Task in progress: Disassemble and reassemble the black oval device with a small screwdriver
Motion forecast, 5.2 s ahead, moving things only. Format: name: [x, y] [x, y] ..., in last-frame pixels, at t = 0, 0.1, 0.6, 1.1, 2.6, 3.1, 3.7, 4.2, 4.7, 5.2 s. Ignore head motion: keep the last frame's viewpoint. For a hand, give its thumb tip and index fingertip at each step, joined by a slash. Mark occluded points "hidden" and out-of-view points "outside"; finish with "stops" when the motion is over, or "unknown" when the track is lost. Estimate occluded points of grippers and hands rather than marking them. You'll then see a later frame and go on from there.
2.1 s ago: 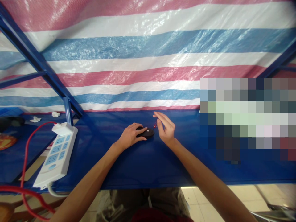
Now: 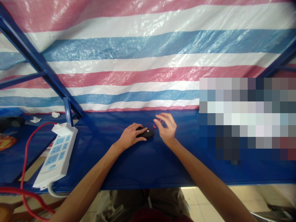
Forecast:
left hand: [146, 139]/[148, 129] [146, 140]/[148, 129] [146, 139]/[147, 129] [146, 139]/[148, 129] [147, 139]/[147, 128] [146, 137]/[151, 130] [146, 136]/[151, 129] [138, 138]/[147, 129] [141, 135]/[142, 127] [139, 131]/[142, 126]
right hand: [158, 120]/[156, 116] [159, 120]/[155, 116] [158, 121]/[155, 116] [158, 120]/[154, 116] [158, 122]/[154, 115] [158, 121]/[155, 113] [160, 116]/[159, 111] [155, 121]/[156, 119] [144, 133]/[144, 126] [144, 132]/[144, 127]

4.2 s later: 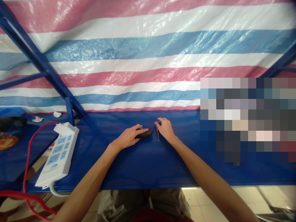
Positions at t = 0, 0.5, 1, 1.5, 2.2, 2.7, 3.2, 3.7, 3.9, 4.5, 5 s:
left hand: [139, 138]/[148, 129] [142, 135]/[143, 128] [140, 131]/[143, 126] [139, 130]/[140, 130] [139, 129]/[139, 129] [139, 129]/[139, 129] [139, 132]/[141, 129] [139, 129]/[140, 129] [139, 129]/[141, 129] [140, 133]/[141, 130] [141, 136]/[141, 128]
right hand: [156, 122]/[157, 119] [145, 133]/[145, 127] [145, 132]/[145, 127] [145, 136]/[145, 128] stops

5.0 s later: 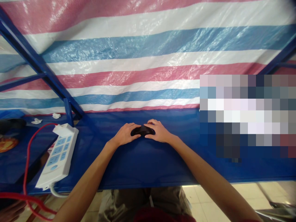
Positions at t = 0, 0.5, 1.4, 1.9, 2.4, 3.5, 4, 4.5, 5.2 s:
right hand: [146, 136]/[144, 125] [148, 125]/[146, 123] [155, 119]/[159, 107] [154, 120]/[152, 112] stops

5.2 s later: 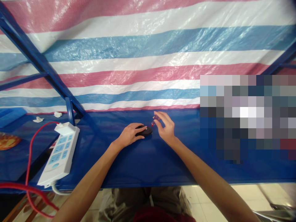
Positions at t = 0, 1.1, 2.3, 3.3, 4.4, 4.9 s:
small red and purple screwdriver: [153, 123] [153, 124] [159, 129] hidden hidden hidden
left hand: [144, 137]/[147, 127] [144, 137]/[147, 128] [141, 136]/[147, 126] [141, 139]/[143, 125] [136, 123]/[138, 120] [140, 136]/[138, 133]
right hand: [157, 120]/[154, 113] [156, 121]/[153, 112] [157, 123]/[156, 118] [144, 137]/[142, 127] [149, 126]/[144, 120] [145, 135]/[145, 131]

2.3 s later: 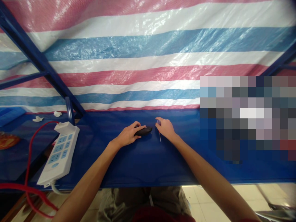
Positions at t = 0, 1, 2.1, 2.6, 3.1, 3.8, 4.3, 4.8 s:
small green and orange circuit board: hidden hidden [142, 135] [142, 135] [144, 134] [145, 125] stops
left hand: [141, 136]/[147, 126] [141, 139]/[143, 125] [136, 123]/[138, 120] [140, 136]/[138, 133] [140, 136]/[140, 132] [141, 127]/[143, 122] [141, 126]/[140, 122] [143, 128]/[142, 119]
right hand: [157, 123]/[156, 118] [144, 137]/[143, 127] [149, 126]/[145, 120] [145, 135]/[145, 131] [147, 129]/[146, 128] [149, 126]/[145, 123] [148, 125]/[150, 130] [148, 124]/[152, 131]

